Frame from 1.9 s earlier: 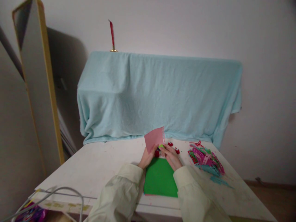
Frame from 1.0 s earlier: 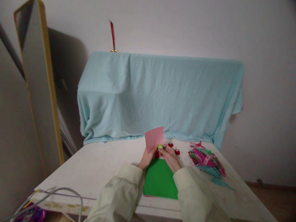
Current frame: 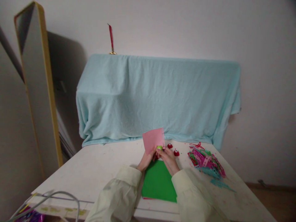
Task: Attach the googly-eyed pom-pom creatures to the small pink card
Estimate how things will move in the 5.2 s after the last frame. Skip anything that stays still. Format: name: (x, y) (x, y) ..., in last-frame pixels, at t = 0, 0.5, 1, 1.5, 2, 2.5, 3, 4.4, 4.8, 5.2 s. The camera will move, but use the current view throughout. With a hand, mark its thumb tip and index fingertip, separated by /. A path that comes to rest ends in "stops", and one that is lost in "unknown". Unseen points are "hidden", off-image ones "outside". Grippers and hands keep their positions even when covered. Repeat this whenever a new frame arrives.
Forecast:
green googly-eyed creature: (160, 148) (160, 148) (162, 149) (163, 148) (161, 148) (162, 147) (162, 148) (160, 149) (165, 148) (167, 149)
right hand: (158, 150)/(158, 149) (159, 150)/(159, 150) (160, 149)/(161, 152) (162, 148)/(162, 151) (160, 150)/(160, 148) (161, 149)/(161, 148) (161, 150)/(161, 149) (159, 150)/(158, 150) (168, 144)/(164, 147) (169, 145)/(165, 149)

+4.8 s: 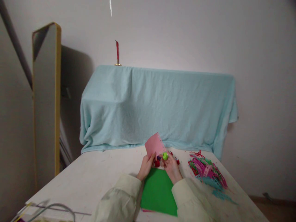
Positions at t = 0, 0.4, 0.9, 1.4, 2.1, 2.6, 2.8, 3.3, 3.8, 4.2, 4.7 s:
green googly-eyed creature: (165, 156) (168, 157) (164, 158) (165, 158) (166, 157) (164, 161) (163, 161) stops

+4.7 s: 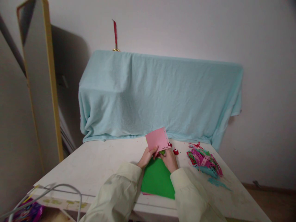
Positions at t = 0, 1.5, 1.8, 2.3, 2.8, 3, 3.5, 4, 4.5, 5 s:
small pink card: (158, 140) (143, 134) (143, 134) (143, 134) (144, 134) (148, 135) (151, 136) stops
purple googly-eyed creature: (158, 148) (158, 148) (158, 148) (158, 148) (163, 142) (165, 142) (160, 144) stops
left hand: (157, 146)/(156, 157) (145, 143)/(147, 144) (146, 143)/(147, 144) (146, 142)/(147, 145) (148, 142)/(149, 146) (152, 142)/(153, 147) (155, 144)/(155, 148) stops
right hand: (162, 154)/(161, 150) (160, 153)/(155, 146) (159, 152)/(156, 146) (160, 151)/(157, 145) (165, 145)/(164, 139) (167, 144)/(168, 138) (160, 148)/(162, 143) stops

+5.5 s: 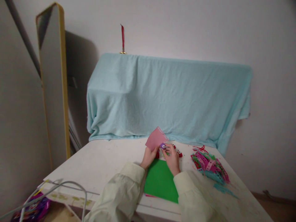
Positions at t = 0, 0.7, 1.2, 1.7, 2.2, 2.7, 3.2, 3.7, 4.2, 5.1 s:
small pink card: (156, 138) (157, 138) (159, 140) (160, 140) (162, 141) (161, 139) (160, 139) (161, 140) stops
left hand: (158, 146)/(159, 146) (159, 146)/(159, 146) (160, 148)/(159, 155) unknown

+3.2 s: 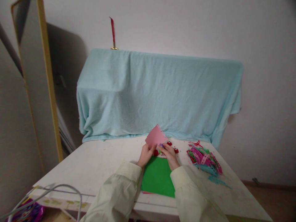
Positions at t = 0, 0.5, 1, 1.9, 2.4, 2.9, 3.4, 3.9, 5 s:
purple googly-eyed creature: (161, 146) (161, 146) (161, 145) (161, 146) (161, 145) (164, 144) (166, 143) hidden (164, 149)
right hand: (160, 147)/(160, 146) (159, 147)/(159, 145) (159, 147)/(159, 145) (160, 147)/(160, 145) (159, 147)/(159, 145) (162, 145)/(163, 146) (166, 143)/(165, 143) unknown

